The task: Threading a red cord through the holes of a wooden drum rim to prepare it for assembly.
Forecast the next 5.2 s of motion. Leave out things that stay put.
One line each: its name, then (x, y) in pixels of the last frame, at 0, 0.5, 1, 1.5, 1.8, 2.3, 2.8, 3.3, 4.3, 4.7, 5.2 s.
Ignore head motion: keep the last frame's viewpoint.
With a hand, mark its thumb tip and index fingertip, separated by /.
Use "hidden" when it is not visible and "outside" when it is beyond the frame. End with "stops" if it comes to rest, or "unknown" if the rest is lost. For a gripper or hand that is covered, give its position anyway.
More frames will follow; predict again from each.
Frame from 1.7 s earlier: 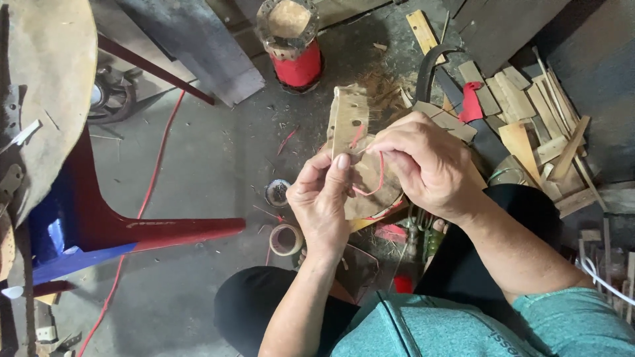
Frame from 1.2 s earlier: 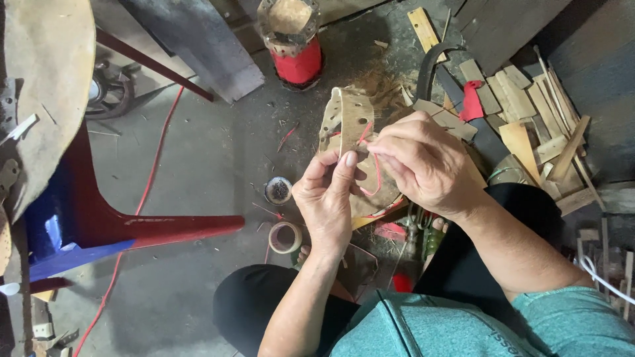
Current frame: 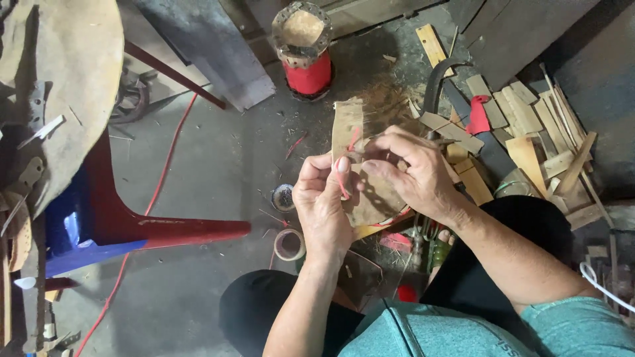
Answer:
perforated tan drum rim: (348, 154) (345, 153) (342, 151) (356, 154) (355, 155) (372, 167) (372, 167) (384, 172) (339, 144) (348, 136) (359, 149)
thin red cord: (344, 169) (345, 156) (341, 154) (338, 157) (335, 155) (349, 158) (351, 160) (350, 161) (348, 159) (377, 159) (389, 164)
left hand: (341, 160)/(342, 162) (334, 155)/(335, 159) (327, 159)/(329, 163) (328, 159)/(335, 164) (324, 158)/(330, 162) (335, 164)/(340, 169) (339, 161)/(343, 168) (339, 163)/(344, 170) (337, 163)/(337, 165) (364, 171)/(363, 168) (373, 175)/(377, 168)
right hand: (363, 163)/(371, 152) (368, 169)/(370, 173) (378, 149)/(369, 145) (361, 175)/(352, 166) (367, 183)/(359, 168) (378, 175)/(372, 176) (375, 178)/(374, 180) (366, 184)/(366, 181) (352, 213)/(345, 211) (385, 165)/(381, 164) (399, 157)/(401, 151)

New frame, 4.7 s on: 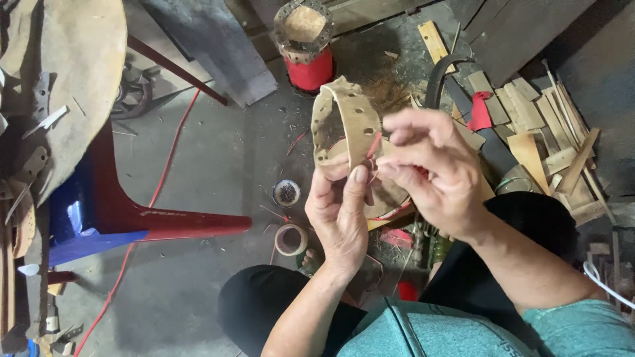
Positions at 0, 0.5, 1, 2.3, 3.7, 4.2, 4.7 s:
perforated tan drum rim: (346, 134) (357, 147) (360, 146) (365, 233) (391, 176) (386, 172) (379, 162)
thin red cord: (374, 157) (386, 162) (387, 156) (364, 252) (390, 164) (385, 154) (392, 156)
left hand: (362, 168)/(361, 165) (371, 173)/(375, 166) (377, 177)/(371, 160) (379, 258)/(360, 223) (380, 178)/(375, 153) (378, 172)/(372, 149) (381, 176)/(335, 129)
right hand: (382, 162)/(378, 161) (397, 154)/(398, 148) (398, 148)/(400, 146) (387, 221)/(394, 245) (392, 158)/(395, 159) (391, 141)/(391, 146) (384, 158)/(382, 157)

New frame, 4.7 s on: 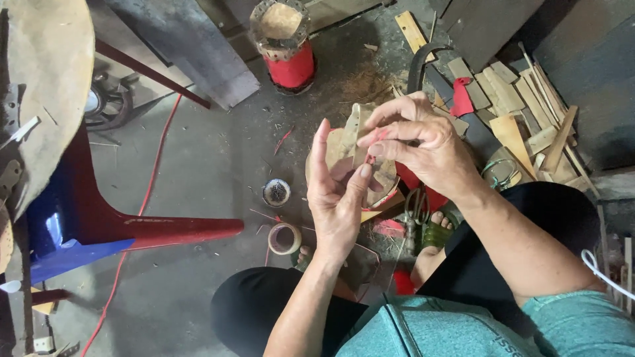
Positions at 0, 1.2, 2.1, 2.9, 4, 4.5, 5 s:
perforated tan drum rim: (363, 154) (394, 240) (390, 237) (389, 239) (368, 256) (366, 261) (365, 261)
thin red cord: (375, 147) (400, 231) (399, 237) (397, 231) (394, 233) (392, 239) (395, 245)
left hand: (367, 168)/(319, 124) (390, 235)/(398, 241) (394, 244)/(394, 255) (393, 241)/(394, 245) (391, 240)/(392, 247) (388, 248)/(389, 254) (387, 250)/(387, 255)
right hand: (367, 149)/(366, 149) (403, 219)/(401, 218) (401, 232)/(405, 240) (404, 221)/(403, 223) (394, 221)/(396, 228) (392, 242)/(394, 234) (404, 247)/(397, 248)

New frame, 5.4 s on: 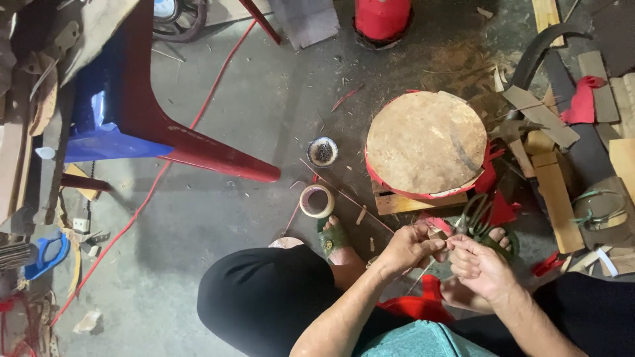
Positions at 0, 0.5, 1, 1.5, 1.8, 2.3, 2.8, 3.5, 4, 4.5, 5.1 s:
perforated tan drum rim: (409, 253) (402, 252) (415, 252) (438, 252) (454, 265) (496, 271) (490, 267) (476, 222) (469, 218) (463, 217) (464, 214)
thin red cord: (446, 243) (438, 238) (440, 238) (451, 245) (477, 251) (505, 264) (498, 262) (478, 229) (474, 242) (466, 235) (463, 228)
left hand: (442, 243)/(443, 247) (430, 243)/(430, 248) (434, 242)/(434, 246) (447, 245)/(445, 248) (469, 256)/(473, 260) (488, 264)/(490, 273) (485, 267)/(494, 272) (464, 236)/(469, 239) (457, 235)/(464, 238) (453, 242)/(460, 237) (446, 234)/(446, 241)
right hand: (459, 242)/(454, 241) (445, 243)/(441, 243) (448, 241)/(447, 236) (463, 244)/(462, 241) (497, 255)/(485, 246) (532, 271)/(522, 258) (522, 263)/(513, 249) (481, 228)/(476, 226) (480, 222)/(479, 224) (474, 225)/(477, 230) (468, 223)/(469, 231)

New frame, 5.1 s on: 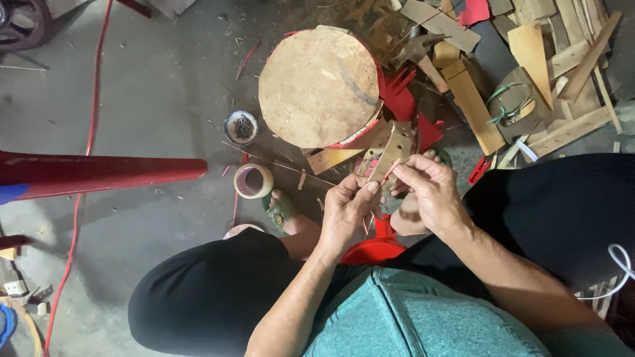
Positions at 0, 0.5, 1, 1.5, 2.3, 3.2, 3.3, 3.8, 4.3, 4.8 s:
perforated tan drum rim: (387, 159) (374, 166) (377, 170) (385, 181) (386, 183) (354, 199) (352, 198) (369, 182) (371, 195) (376, 184)
thin red cord: (391, 172) (379, 168) (384, 172) (396, 184) (395, 187) (392, 189) (392, 187) (388, 181) (380, 180) (381, 179)
left hand: (374, 184)/(377, 190) (367, 178)/(369, 183) (374, 182)/(375, 188) (388, 190)/(388, 197) (390, 194)/(389, 202) (388, 202)/(385, 205) (388, 201)/(382, 203) (380, 190)/(386, 191) (370, 180)/(376, 190) (376, 187)/(378, 189)
right hand: (394, 165)/(397, 174) (377, 208)/(390, 186) (385, 175)/(386, 171) (399, 174)/(402, 177) (402, 180)/(403, 175) (407, 188)/(399, 181) (405, 185)/(398, 179) (390, 176)/(390, 173) (388, 169)/(389, 170) (389, 168)/(391, 170)

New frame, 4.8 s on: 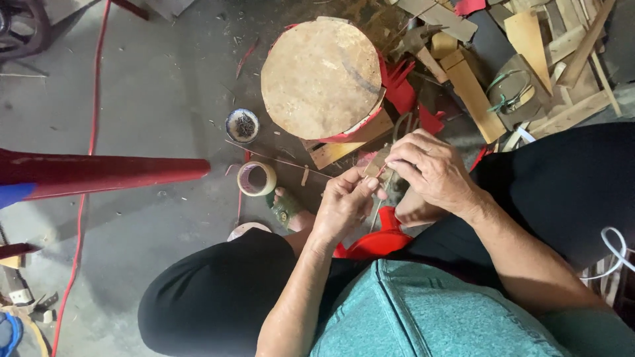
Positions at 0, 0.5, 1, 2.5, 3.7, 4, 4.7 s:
perforated tan drum rim: (375, 177) (376, 176) (370, 176) (371, 184) (355, 189) stops
thin red cord: (380, 172) (383, 174) (385, 178) (384, 188) (393, 185) (396, 185) (386, 198)
left hand: (375, 180)/(378, 182) (375, 173)/(384, 177) (383, 180)/(384, 193) (380, 187)/(379, 194) (396, 193)/(396, 192) (396, 195)/(397, 195) (390, 197)/(386, 202)
right hand: (388, 160)/(390, 162) (388, 163)/(393, 165) (390, 169)/(395, 169) (399, 183)/(399, 188) (403, 195)/(396, 188) (404, 186)/(402, 188) (388, 201)/(385, 193)

